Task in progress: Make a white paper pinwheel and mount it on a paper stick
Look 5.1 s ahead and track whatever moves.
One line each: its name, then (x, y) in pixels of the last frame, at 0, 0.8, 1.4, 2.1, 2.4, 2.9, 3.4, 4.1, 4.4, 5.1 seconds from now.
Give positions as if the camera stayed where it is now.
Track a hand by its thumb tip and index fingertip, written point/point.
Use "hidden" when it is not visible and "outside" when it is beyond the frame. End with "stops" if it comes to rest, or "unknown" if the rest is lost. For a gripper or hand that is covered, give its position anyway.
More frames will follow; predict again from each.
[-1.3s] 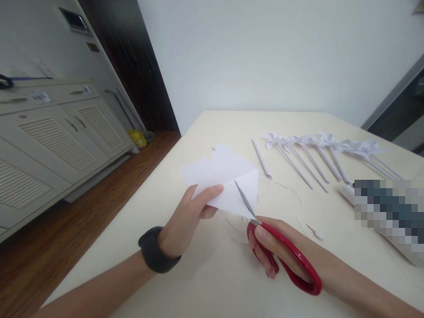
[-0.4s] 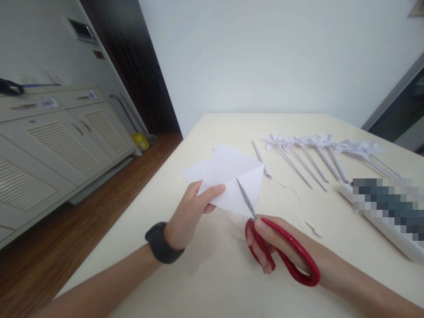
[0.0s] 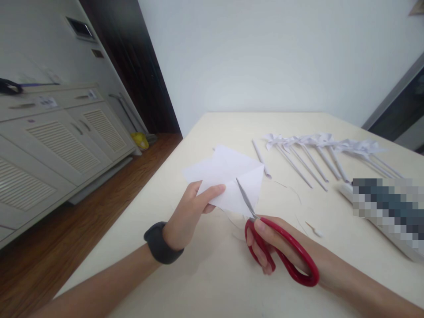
creased white paper square: (232, 179) (233, 180) (233, 180) (233, 179) (233, 179) (232, 179) (234, 183) (236, 185) stops
left hand: (226, 186)/(216, 198) (226, 187)/(214, 200) (226, 186)/(215, 200) (225, 187)/(217, 199) (226, 186)/(217, 198) (224, 189)/(216, 199) (227, 191)/(223, 199) (228, 193)/(224, 200) (228, 192)/(227, 198) (231, 193)/(228, 202)

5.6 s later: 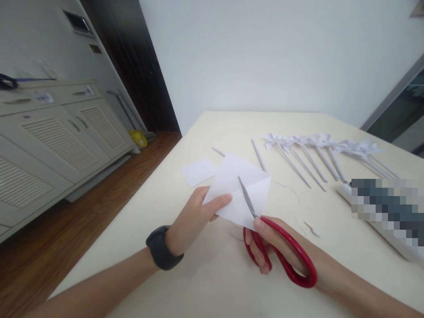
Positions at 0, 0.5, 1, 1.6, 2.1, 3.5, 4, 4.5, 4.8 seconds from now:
red-handled scissors: (264, 232) (266, 233) (265, 232) (263, 236) (295, 183) (294, 191) (294, 200) (282, 200) (261, 226)
creased white paper square: (238, 188) (239, 189) (240, 192) (212, 164) (240, 195) (248, 184) (254, 188) (239, 175) (224, 163)
left hand: (232, 193)/(227, 204) (234, 195)/(227, 205) (235, 198)/(227, 209) (209, 178)/(203, 188) (228, 196)/(230, 194) (238, 199)/(229, 207) (251, 213)/(247, 237) (239, 199)/(235, 222) (227, 187)/(223, 207)
right hand: (256, 217)/(248, 247) (257, 220)/(253, 249) (254, 220)/(249, 248) (251, 230)/(248, 254) (290, 174)/(279, 190) (269, 198)/(281, 204) (266, 207)/(277, 209) (269, 203)/(272, 218) (257, 221)/(253, 242)

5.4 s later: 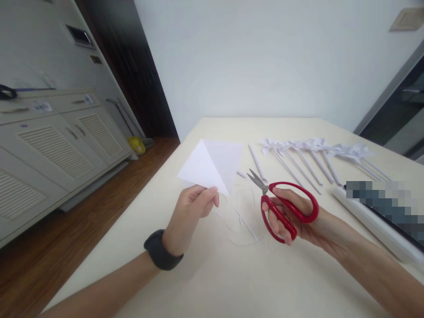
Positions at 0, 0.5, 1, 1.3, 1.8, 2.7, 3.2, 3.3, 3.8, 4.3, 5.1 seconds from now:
red-handled scissors: (276, 200) (272, 205) (268, 209) (271, 203) (289, 182) (266, 215) (276, 200) (275, 204) (275, 198) (278, 191) (267, 209)
creased white paper square: (213, 165) (217, 169) (219, 170) (219, 170) stops
right hand: (276, 193)/(263, 208) (274, 195)/(276, 222) (267, 203)/(270, 226) (273, 195)/(275, 221) (290, 177)/(291, 202) (265, 211)/(269, 236) (276, 197)/(277, 217) (272, 201)/(275, 221) (272, 196)/(271, 212) (276, 190)/(270, 206) (262, 205)/(270, 222)

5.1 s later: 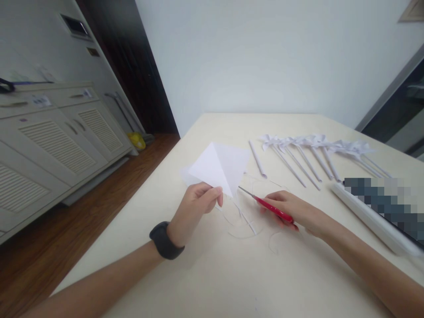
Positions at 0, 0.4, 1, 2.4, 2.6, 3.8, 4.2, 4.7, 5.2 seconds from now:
red-handled scissors: (266, 204) (267, 204) (267, 205) (269, 207) (270, 208) (275, 204) (272, 207) (272, 207) (277, 193)
right hand: (262, 200)/(269, 217) (262, 200)/(268, 218) (262, 200)/(269, 218) (267, 203)/(275, 219) (266, 204)/(276, 220) (271, 199)/(286, 214) (269, 202)/(286, 217) (269, 203)/(282, 217) (275, 193)/(279, 206)

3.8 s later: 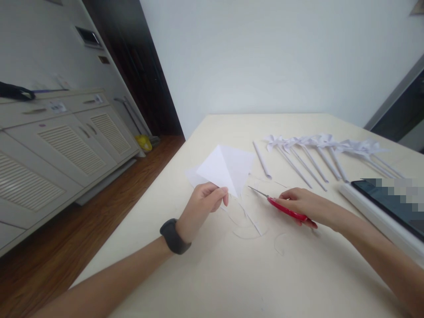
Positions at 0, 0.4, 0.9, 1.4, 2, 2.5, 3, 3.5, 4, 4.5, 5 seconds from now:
red-handled scissors: (280, 204) (277, 208) (277, 207) (282, 193) (280, 198) (279, 201) (274, 206) (276, 186) (274, 190) (268, 199) (272, 194)
creased white paper square: (227, 170) (227, 169) (227, 169) (228, 170) (227, 169) (227, 168) (227, 168) (228, 172) (237, 181) (232, 189) (236, 190)
left hand: (227, 188)/(225, 206) (228, 189)/(225, 206) (228, 188)/(224, 205) (228, 188)/(225, 206) (229, 189)/(225, 206) (228, 188)/(224, 206) (228, 187)/(225, 205) (234, 193)/(235, 209) (244, 209)/(247, 220) (242, 210)/(242, 213) (241, 215)/(237, 215)
right hand: (276, 200)/(292, 214) (274, 202)/(291, 217) (274, 203)/(288, 218) (280, 193)/(284, 207) (277, 197)/(284, 210) (276, 198)/(289, 213) (272, 206)/(281, 218) (263, 205)/(267, 199) (262, 206)/(267, 201) (259, 216)/(261, 206) (260, 213)/(264, 205)

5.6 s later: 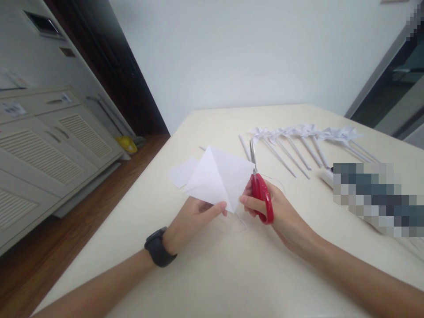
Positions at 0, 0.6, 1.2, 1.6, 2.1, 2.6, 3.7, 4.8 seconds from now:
red-handled scissors: (258, 185) (244, 217) (236, 225) (235, 224) (236, 225) (237, 225) (234, 226) (234, 228)
creased white paper square: (221, 178) (191, 161) (198, 166) (197, 166) (197, 165) (200, 167) (204, 173) (205, 177)
left hand: (226, 203)/(225, 216) (203, 183)/(193, 205) (212, 190)/(202, 214) (211, 191)/(207, 211) (210, 190)/(210, 209) (211, 192)/(211, 210) (211, 192)/(208, 211) (211, 193)/(193, 219)
right hand: (245, 196)/(251, 196) (236, 221)/(246, 235) (235, 216)/(242, 247) (241, 211)/(226, 246) (234, 210)/(228, 245) (232, 217)/(247, 247) (229, 214)/(241, 244) (228, 216)/(240, 247)

